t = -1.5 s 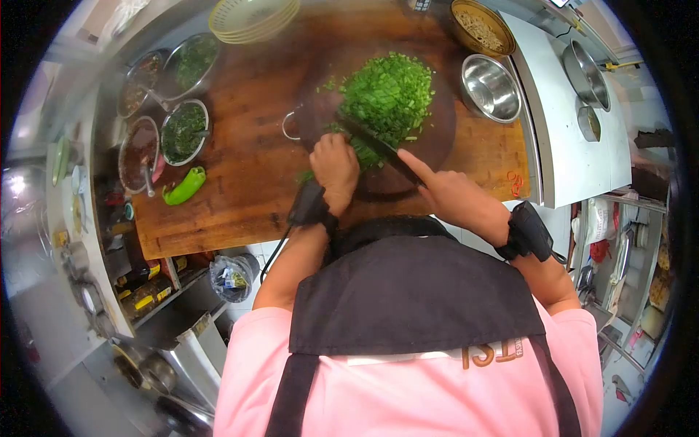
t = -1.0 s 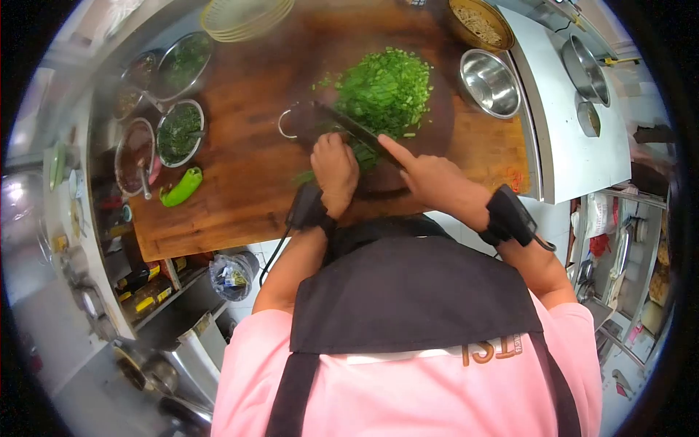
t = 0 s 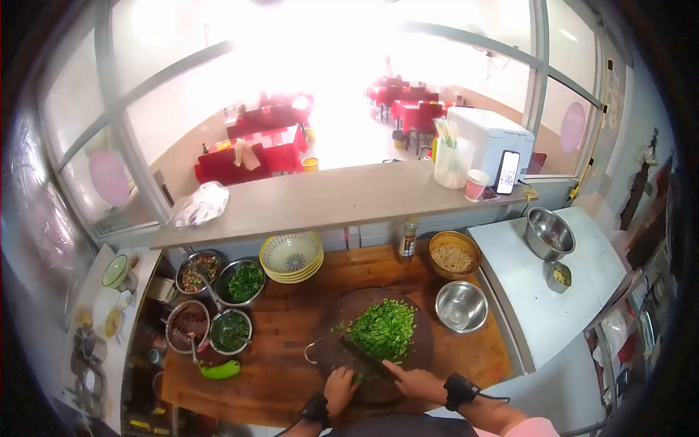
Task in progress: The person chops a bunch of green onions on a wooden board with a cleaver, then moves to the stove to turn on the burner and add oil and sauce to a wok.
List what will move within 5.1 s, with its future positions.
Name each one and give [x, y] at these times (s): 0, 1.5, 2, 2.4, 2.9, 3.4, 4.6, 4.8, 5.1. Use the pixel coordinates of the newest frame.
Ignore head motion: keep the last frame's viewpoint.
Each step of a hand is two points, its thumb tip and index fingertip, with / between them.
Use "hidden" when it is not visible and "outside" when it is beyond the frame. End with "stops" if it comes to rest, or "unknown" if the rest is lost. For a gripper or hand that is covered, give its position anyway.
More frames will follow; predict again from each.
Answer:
steel cleaver with wooden handle: [367, 359] [357, 369] [348, 365] [348, 370] [349, 371] [353, 367] [359, 363] [356, 359] [350, 360]
bunch of green onions: [366, 369] [355, 364] [348, 369] [348, 370] [348, 369] [350, 371] [351, 360] stops
left hand: [359, 383]/[353, 370] [349, 374]/[347, 367] [347, 377]/[345, 371] [344, 381]/[343, 375] [346, 383]/[344, 376] [350, 384]/[349, 378] [350, 373]/[350, 368] stops
right hand: [397, 385]/[387, 360] [395, 394]/[378, 372] [387, 399]/[374, 371] [382, 404]/[370, 376] [388, 403]/[374, 379] [386, 394]/[374, 370] [398, 389]/[382, 365] [392, 387]/[379, 363] [392, 386]/[373, 366]

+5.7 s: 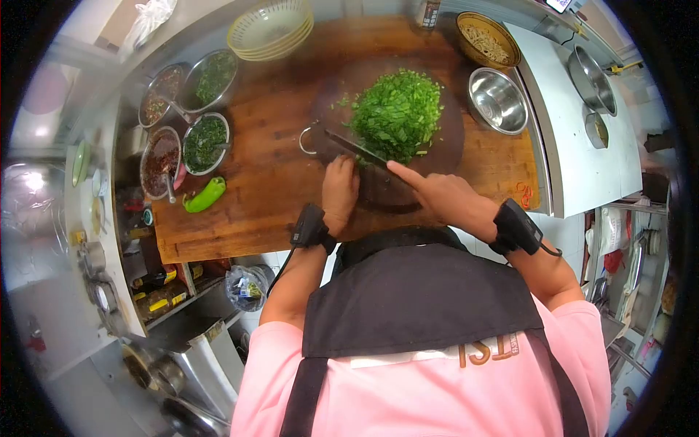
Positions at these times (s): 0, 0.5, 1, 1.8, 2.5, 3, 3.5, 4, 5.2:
steel cleaver with wooden handle: [360, 152] [358, 154] [360, 164] [378, 164] [370, 166] [372, 174] [392, 120] [443, 139] [488, 168]
bunch of green onions: [359, 160] [357, 162] [356, 167] [366, 161] [366, 164] [360, 172] [405, 107] stops
left hand: [355, 173]/[354, 162] [357, 177]/[356, 166] [352, 180]/[353, 169] [362, 175]/[364, 167] [358, 179]/[358, 172] [352, 182]/[351, 176] [412, 184]/[404, 144] [404, 132]/[388, 96] [337, 65]/[394, 52]
right hand: [422, 194]/[396, 162] [415, 191]/[390, 159] [414, 199]/[392, 169] [433, 200]/[408, 171] [428, 201]/[403, 174] [432, 205]/[405, 177] [431, 173]/[427, 126] [482, 194]/[474, 145] [523, 224]/[514, 185]

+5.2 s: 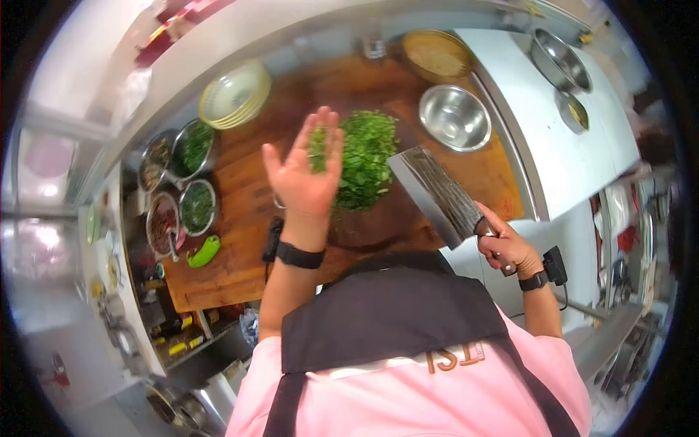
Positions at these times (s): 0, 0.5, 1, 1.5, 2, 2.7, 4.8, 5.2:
steel cleaver with wooden handle: [439, 197] [503, 203] [483, 174] [477, 174] hidden hidden hidden hidden
left hand: [266, 143]/[314, 115] [354, 146]/[354, 138] [316, 130]/[337, 121] [281, 164]/[309, 144] [287, 231]/[310, 238] [251, 375]/[255, 371] outside outside
right hand: [485, 246]/[473, 206] [500, 257]/[499, 234] [464, 214]/[462, 193] [366, 181]/[349, 159] [355, 193]/[340, 181] [227, 342]/[225, 340] outside outside

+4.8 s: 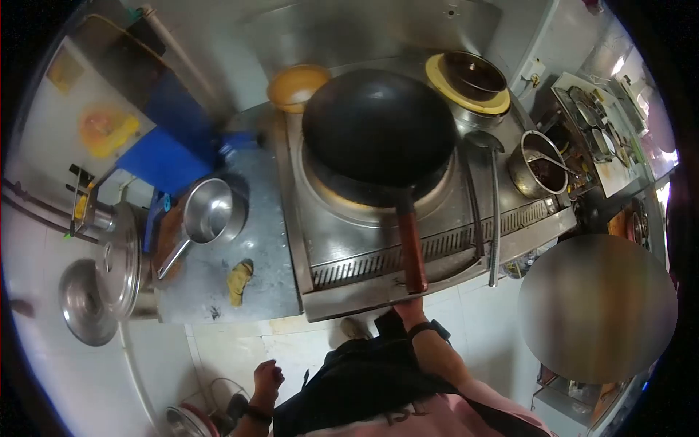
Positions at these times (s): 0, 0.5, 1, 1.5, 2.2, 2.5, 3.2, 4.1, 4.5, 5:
long-handled steel ladle: [495, 191] [495, 191] [495, 191] [495, 191] [495, 191] [495, 191] [495, 191] [537, 167] [524, 169] [415, 165]
left hand: [275, 363]/[277, 359] [270, 363]/[273, 358] [270, 359]/[273, 354] [268, 352]/[271, 347] [268, 355]/[272, 351] [275, 357]/[275, 352] [286, 325]/[287, 321] [308, 327]/[307, 320] [309, 332]/[306, 326] [303, 335]/[304, 332]
right hand: [401, 286]/[398, 279] [405, 284]/[399, 278] [370, 298]/[372, 302] [416, 279]/[406, 275] [410, 278]/[399, 274] [408, 285]/[401, 284] [502, 279]/[513, 267] [531, 245]/[529, 243] [525, 251]/[522, 246] [448, 191]/[438, 200]

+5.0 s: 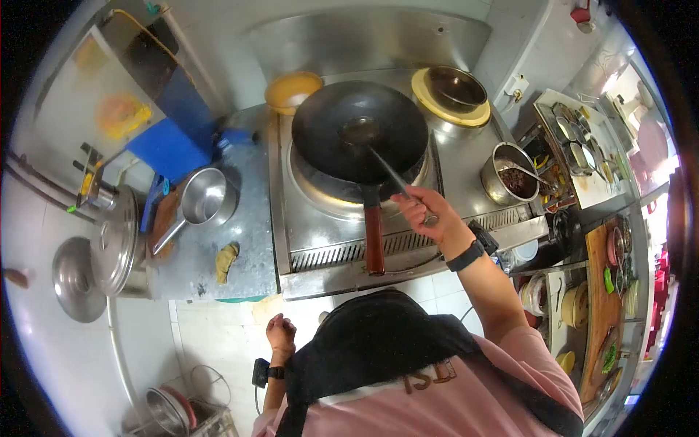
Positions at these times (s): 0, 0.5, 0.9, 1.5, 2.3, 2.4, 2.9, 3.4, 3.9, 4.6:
long-handled steel ladle: [384, 166] [373, 161] [391, 150] [398, 162] [399, 147] [396, 165] [491, 91] [491, 100] [494, 105] [515, 115]
left hand: [280, 316]/[280, 313] [281, 321]/[282, 321] [281, 322]/[282, 321] [278, 329]/[278, 331] [281, 326]/[280, 327] [281, 325]/[280, 327] [284, 323]/[284, 323] [290, 332]/[290, 329] [294, 327]/[294, 327] [290, 314]/[292, 316]
right hand: [410, 189]/[399, 196] [410, 180]/[404, 174] [427, 168]/[422, 162] [447, 181]/[440, 174] [439, 169]/[434, 162] [442, 180]/[433, 173] [505, 145]/[505, 127] [494, 130]/[489, 127] [493, 124]/[491, 124] [511, 129]/[514, 134]

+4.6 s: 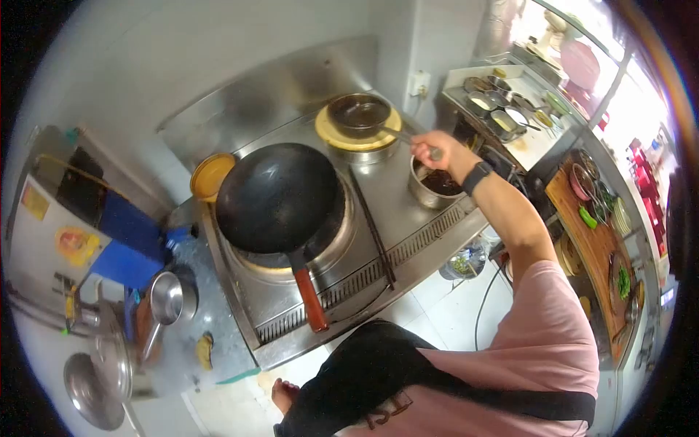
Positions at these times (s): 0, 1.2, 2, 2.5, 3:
long-handled steel ladle: [391, 132] [387, 129] [353, 202] [317, 228] [335, 252]
left hand: [278, 380]/[280, 381] [279, 384]/[279, 383] [279, 379]/[277, 375] [283, 376]/[284, 375] [297, 371]/[294, 371]
right hand: [410, 137]/[414, 142] [406, 137]/[410, 137] [413, 212]/[405, 206] [381, 265]/[363, 246] [386, 298]/[384, 283]

